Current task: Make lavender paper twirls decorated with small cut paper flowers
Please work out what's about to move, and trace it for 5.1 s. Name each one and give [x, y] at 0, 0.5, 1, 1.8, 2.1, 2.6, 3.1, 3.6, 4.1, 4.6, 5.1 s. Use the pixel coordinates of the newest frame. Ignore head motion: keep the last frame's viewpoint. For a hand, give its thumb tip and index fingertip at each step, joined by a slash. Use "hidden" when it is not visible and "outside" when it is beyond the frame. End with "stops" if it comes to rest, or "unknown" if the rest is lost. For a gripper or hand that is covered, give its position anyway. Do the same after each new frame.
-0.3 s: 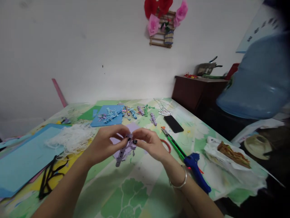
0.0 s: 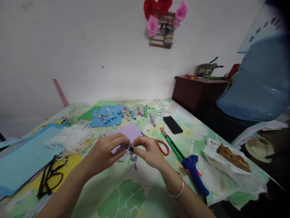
lavender paper twirl with dangling paper flowers: [124, 151] [120, 150] [117, 151] [108, 155] [106, 155] [105, 158] [105, 161] [103, 162] [104, 160] [98, 176] [100, 171]
left hand: [126, 146]/[130, 146] [119, 148]/[124, 144] [117, 150]/[123, 147] [113, 145]/[111, 140] [110, 145]/[107, 139] [110, 146]/[108, 138] [112, 148]/[112, 142] [107, 144]/[105, 139] [107, 146]/[105, 141] [114, 154]/[115, 151] [116, 152]/[120, 146]
right hand: [132, 149]/[132, 148] [137, 150]/[139, 150] [140, 156]/[141, 156] [128, 140]/[130, 142] [117, 136]/[118, 137] [120, 141]/[120, 142] [122, 144]/[122, 145] [119, 146]/[119, 146] [121, 148]/[120, 147] [116, 155]/[117, 155] [126, 149]/[129, 149]

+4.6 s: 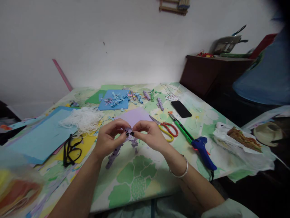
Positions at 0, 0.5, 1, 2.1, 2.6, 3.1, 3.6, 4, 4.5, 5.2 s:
lavender paper twirl with dangling paper flowers: [117, 150] [118, 147] [123, 148] [117, 141] [119, 142] [120, 142] [120, 142] [119, 143] [121, 141] [135, 138]
scissors with yellow and red handles: [164, 128] [164, 128] [164, 128] [160, 139] [154, 144] [153, 142] [153, 142] [153, 143] [162, 131] [170, 135]
left hand: [129, 133]/[130, 130] [132, 131]/[134, 125] [136, 135]/[138, 129] [124, 130]/[126, 123] [127, 131]/[129, 124] [128, 131]/[130, 124] [127, 131]/[129, 124] [127, 131]/[130, 124] [129, 132]/[129, 125] [135, 141]/[139, 133]
right hand: [131, 133]/[132, 134] [140, 128]/[143, 128] [142, 123]/[141, 125] [157, 140]/[149, 130] [150, 142]/[145, 144] [147, 137]/[145, 141] [146, 138]/[145, 142] [144, 141]/[146, 143] [164, 133]/[163, 128] [200, 153]/[205, 151]

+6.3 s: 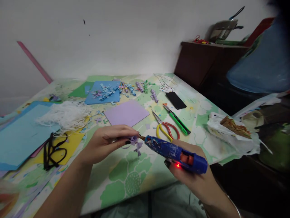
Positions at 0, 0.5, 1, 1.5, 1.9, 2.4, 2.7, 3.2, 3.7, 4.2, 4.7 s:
lavender paper twirl with dangling paper flowers: [131, 140] [133, 142] [134, 143] [133, 143] [135, 143] [135, 143] [132, 140] [130, 139] [129, 138] [127, 136] [127, 135]
blue hot glue gun: [176, 154] [170, 155] [173, 154] [167, 153] [165, 150] [170, 149] [179, 157] [189, 170] [178, 177] [187, 163] [187, 166]
left hand: [128, 140]/[140, 134] [130, 140]/[141, 137] [131, 140]/[142, 137] [131, 141]/[141, 139] [131, 142]/[142, 140] [132, 141]/[143, 139] [129, 137]/[139, 136] [126, 138]/[136, 136] [124, 136]/[135, 134] [122, 134]/[130, 133] [121, 133]/[131, 131]
right hand: [171, 164]/[176, 166] [169, 169]/[167, 161] [162, 171]/[179, 155] [165, 169]/[173, 170] [163, 165]/[167, 163] [166, 159]/[171, 157] [181, 167]/[188, 164] [197, 183]/[181, 189] [190, 163]/[172, 191] [196, 159]/[173, 171] [192, 175]/[171, 172]

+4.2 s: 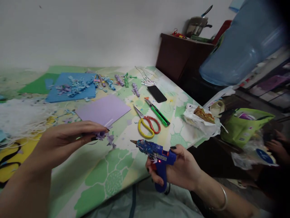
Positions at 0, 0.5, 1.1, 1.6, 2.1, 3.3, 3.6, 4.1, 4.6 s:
lavender paper twirl with dangling paper flowers: [101, 136] [100, 134] [97, 134] [101, 139] [106, 143] [107, 144] [107, 145] [108, 146] [108, 147]
blue hot glue gun: [156, 155] [154, 159] [143, 158] [138, 166] [136, 163] [134, 162] [136, 163] [136, 163] [133, 165]
left hand: [94, 135]/[103, 132] [93, 133]/[104, 130] [93, 133]/[104, 129] [98, 139]/[109, 134] [103, 141]/[115, 138] [103, 141]/[116, 138] [103, 141]/[116, 139] [102, 143]/[116, 142] [103, 144]/[115, 143]
right hand: [171, 147]/[151, 163] [166, 164]/[147, 165] [159, 163]/[141, 162] [156, 172]/[135, 176] [150, 166]/[133, 174] [147, 163]/[132, 172] [148, 168]/[134, 173] [147, 167]/[134, 171] [145, 168]/[132, 170]

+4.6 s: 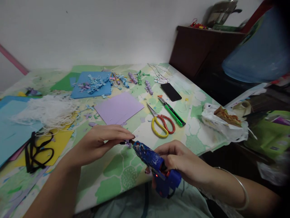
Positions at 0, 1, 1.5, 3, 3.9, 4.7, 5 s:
lavender paper twirl with dangling paper flowers: [127, 144] [126, 137] [126, 139] [122, 137] [123, 136] [121, 135] [121, 134]
blue hot glue gun: [156, 165] [184, 122] [184, 119] [188, 126] stops
left hand: [122, 140]/[134, 140] [121, 136]/[133, 136] [121, 138]/[132, 136] [121, 136]/[132, 133] [124, 137]/[133, 132] [124, 136]/[132, 130] [123, 136]/[131, 127]
right hand: [166, 169]/[151, 170] [185, 125]/[190, 128] [185, 126]/[185, 127] [142, 133]/[137, 135] [137, 137]/[134, 140] [139, 135]/[135, 141] [139, 134]/[134, 140]

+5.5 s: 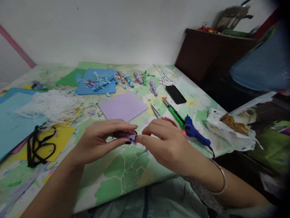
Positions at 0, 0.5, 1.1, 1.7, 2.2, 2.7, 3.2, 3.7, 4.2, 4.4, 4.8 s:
lavender paper twirl with dangling paper flowers: [127, 136] [128, 137] [125, 136] [130, 137] [130, 139] [131, 140] [131, 138] [128, 134] [127, 129] [127, 129] [113, 119]
scissors with yellow and red handles: [163, 119] [163, 119] [163, 119] [163, 119] [163, 119] [163, 119] [163, 119] [164, 123] [161, 122] [163, 122] [182, 159]
left hand: [128, 138]/[136, 129] [127, 140]/[136, 130] [127, 140]/[132, 137] [130, 140]/[134, 143] [127, 142]/[131, 147] [127, 143]/[132, 148] [127, 140]/[130, 146] [125, 135]/[126, 142] [125, 131]/[126, 135] [123, 129]/[126, 135] [120, 124]/[121, 131]
right hand: [145, 137]/[139, 144] [142, 139]/[141, 144] [142, 140]/[138, 144] [145, 139]/[139, 140] [144, 142]/[138, 143] [146, 141]/[139, 143] [143, 142]/[141, 137] [168, 120]/[169, 122] [165, 131]/[166, 122] [167, 131]/[166, 118] [176, 167]/[164, 148]

